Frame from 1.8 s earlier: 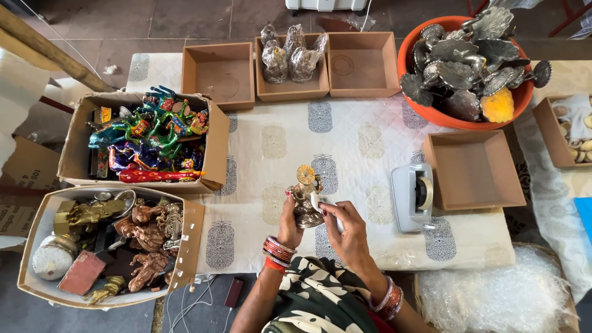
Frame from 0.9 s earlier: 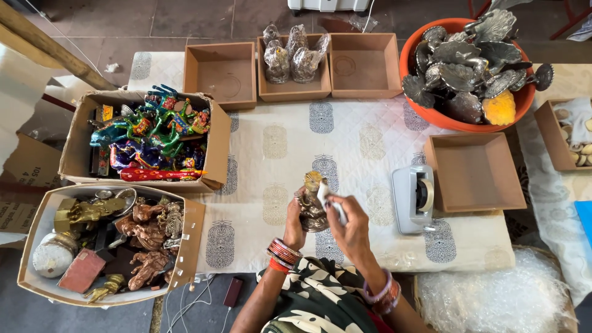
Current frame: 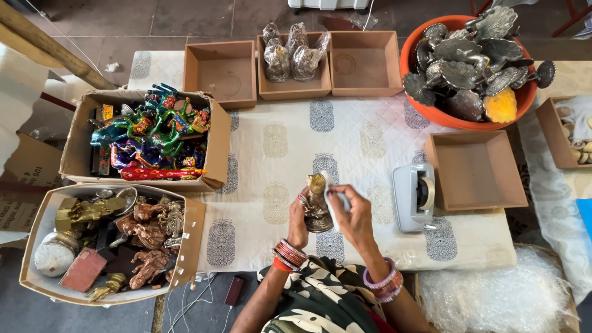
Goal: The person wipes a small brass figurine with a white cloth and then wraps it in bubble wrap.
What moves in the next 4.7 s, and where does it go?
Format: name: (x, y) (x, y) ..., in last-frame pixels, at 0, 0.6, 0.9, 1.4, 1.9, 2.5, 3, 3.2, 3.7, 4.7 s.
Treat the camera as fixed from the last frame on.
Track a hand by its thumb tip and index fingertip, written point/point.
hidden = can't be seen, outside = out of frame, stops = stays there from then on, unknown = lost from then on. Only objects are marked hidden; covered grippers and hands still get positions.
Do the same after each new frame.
small brass figurine: (316, 204) (307, 197) (311, 199) (310, 199) (304, 192) (308, 192) (308, 192) (310, 197) (307, 195) (306, 190)
white cloth: (333, 194) (324, 200) (327, 194) (327, 196) (313, 203) (313, 203) (312, 204) (321, 198) (318, 204) (311, 215)
left hand: (300, 197)/(315, 184) (289, 192)/(304, 182) (294, 193)/(311, 183) (293, 195)/(307, 184) (289, 195)/(299, 183) (296, 193)/(304, 183) (296, 194)/(301, 182) (298, 195)/(301, 183) (293, 193)/(299, 183) (292, 193)/(305, 183)
right hand: (331, 197)/(328, 193) (329, 211)/(326, 205) (331, 200)/(327, 196) (330, 205)/(326, 197) (324, 212)/(318, 204) (318, 211)/(317, 204) (317, 211)/(317, 204) (331, 202)/(327, 196) (327, 212)/(324, 207) (323, 223)/(318, 220)

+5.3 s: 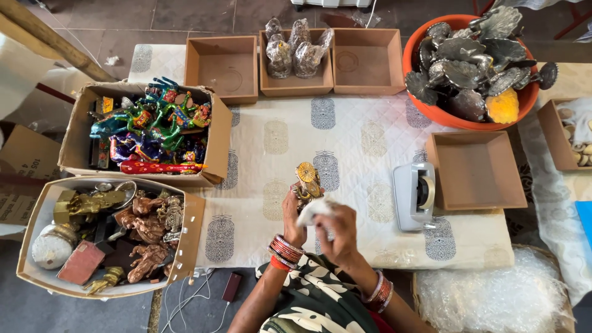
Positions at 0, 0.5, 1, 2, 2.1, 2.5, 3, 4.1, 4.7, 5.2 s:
small brass figurine: (307, 188) (304, 188) (301, 190) (304, 197) (310, 200) (305, 197) (309, 200) (312, 201) (296, 185) (294, 185)
white cloth: (314, 210) (313, 210) (315, 205) (322, 199) (329, 202) (326, 196) (324, 190) (324, 190) (307, 204) (311, 195)
left hand: (299, 201)/(309, 187) (293, 200)/(306, 191) (277, 195)/(297, 192) (296, 191)/(285, 184) (295, 191)/(287, 184) (290, 192)/(287, 184) (298, 190)/(295, 181) (299, 192)/(299, 185) (287, 196)/(281, 184) (289, 194)/(277, 188)
right hand: (318, 223)/(318, 218) (312, 228)/(314, 222) (315, 222)/(318, 212) (325, 211)/(325, 208) (335, 198)/(331, 198) (329, 205)/(327, 202) (330, 201)/(326, 192) (333, 195)/(324, 189) (307, 217)/(308, 212) (311, 208)/(314, 200)

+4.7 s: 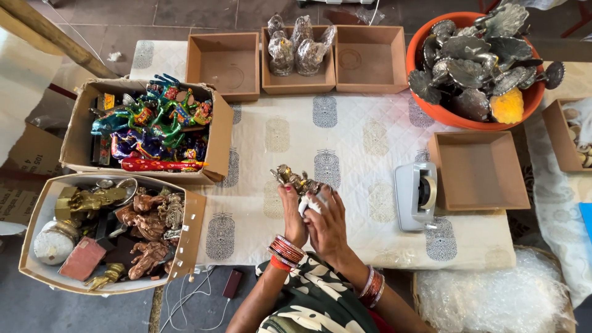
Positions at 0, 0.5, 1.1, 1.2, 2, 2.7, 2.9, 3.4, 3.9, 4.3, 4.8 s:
small brass figurine: (298, 183) (296, 184) (306, 195) (309, 195) (309, 194) (304, 186) (305, 192) (307, 193) (308, 202) stops
white cloth: (309, 203) (314, 195) (324, 180) (323, 179) (323, 179) (310, 207) (325, 189) (328, 182) (321, 192) (320, 199) (324, 197)
left hand: (289, 195)/(283, 182) (291, 192)/(279, 186) (299, 193)/(283, 180) (300, 194)/(281, 184) (303, 193)/(280, 184) (294, 192)/(277, 183) (294, 190)/(277, 185) (289, 194)/(283, 185) (310, 200)/(305, 175) (302, 198)/(310, 175) (292, 193)/(305, 189)
right hand: (309, 217)/(310, 212) (313, 207)/(316, 199) (328, 190)/(327, 183) (328, 191)/(325, 183) (330, 191)/(325, 179) (313, 220)/(307, 214) (336, 196)/(330, 190) (337, 193)/(331, 187) (334, 200)/(328, 194) stops

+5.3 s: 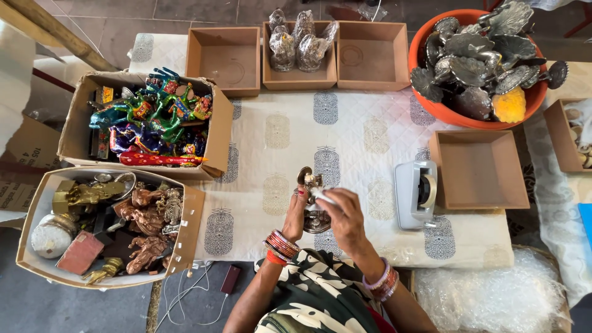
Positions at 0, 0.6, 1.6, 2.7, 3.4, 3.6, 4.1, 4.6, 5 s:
white cloth: (318, 195) (315, 203) (320, 195) (318, 211) (332, 198) (337, 195) (325, 205) (327, 201) (329, 197)
left hand: (300, 191)/(309, 188) (294, 189)/(301, 174) (302, 192)/(322, 181) (285, 192)/(290, 177) (300, 203)/(316, 191) (299, 203)/(312, 182) (292, 197)/(289, 178) (298, 198)/(310, 184) (287, 194)/(291, 177)
right hand: (316, 203)/(316, 200) (323, 212)/(324, 206) (328, 210)/(327, 202) (324, 218)/(323, 206) (332, 199)/(340, 191) (331, 194)/(338, 184) (322, 208)/(328, 199) (327, 201)/(332, 193) (333, 197)/(338, 190)

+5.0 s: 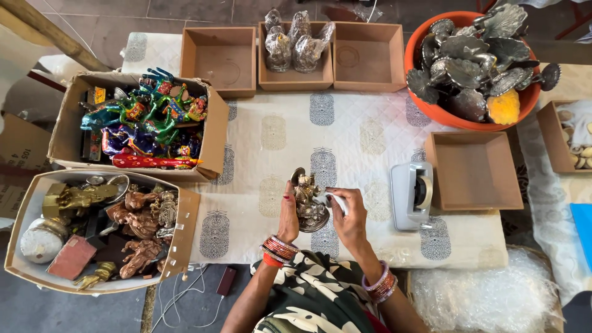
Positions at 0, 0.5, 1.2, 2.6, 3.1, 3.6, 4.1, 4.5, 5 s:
white cloth: (327, 199) (324, 202) (309, 216) (308, 231) (317, 219) (320, 216) (320, 213) (317, 211) (325, 204)
left hand: (285, 196)/(289, 179) (286, 197)/(289, 179) (283, 192)/(286, 178) (299, 200)/(294, 187) (304, 195)/(306, 188) (303, 190)/(307, 182) (299, 190)/(304, 179) (303, 193)/(304, 183) (304, 195)/(309, 185)
right hand: (331, 199)/(335, 192) (330, 205)/(334, 199) (315, 223)/(312, 220) (308, 239)/(305, 236) (325, 226)/(314, 228) (331, 224)/(319, 224) (332, 218)/(323, 218) (329, 216)/(316, 213) (328, 203)/(326, 202)

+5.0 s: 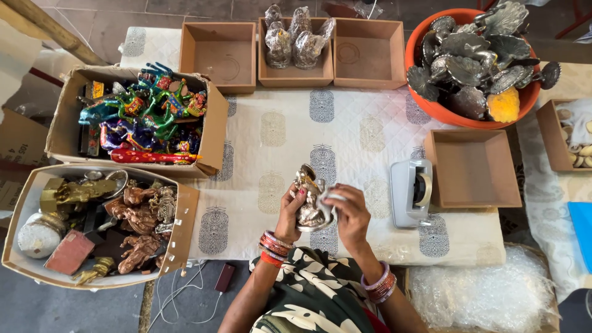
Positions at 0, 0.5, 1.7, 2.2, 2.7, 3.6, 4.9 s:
small brass figurine: (310, 199) (309, 197) (306, 190) (303, 187) (304, 187) (300, 194) (301, 195)
white cloth: (326, 202) (322, 203) (308, 217) (311, 212) (310, 217) (318, 201) (320, 202)
left hand: (304, 192)/(309, 182) (304, 190)/(306, 178) (300, 188)/(300, 181) (296, 186)/(298, 181) (309, 196)/(300, 174) (293, 198)/(298, 172) (293, 196)/(302, 171)
right hand: (328, 200)/(326, 199) (332, 202)/(325, 198) (311, 230)/(304, 226) (313, 230)/(304, 224) (313, 226)/(302, 222) (328, 215)/(317, 207) (331, 218)/(319, 207)

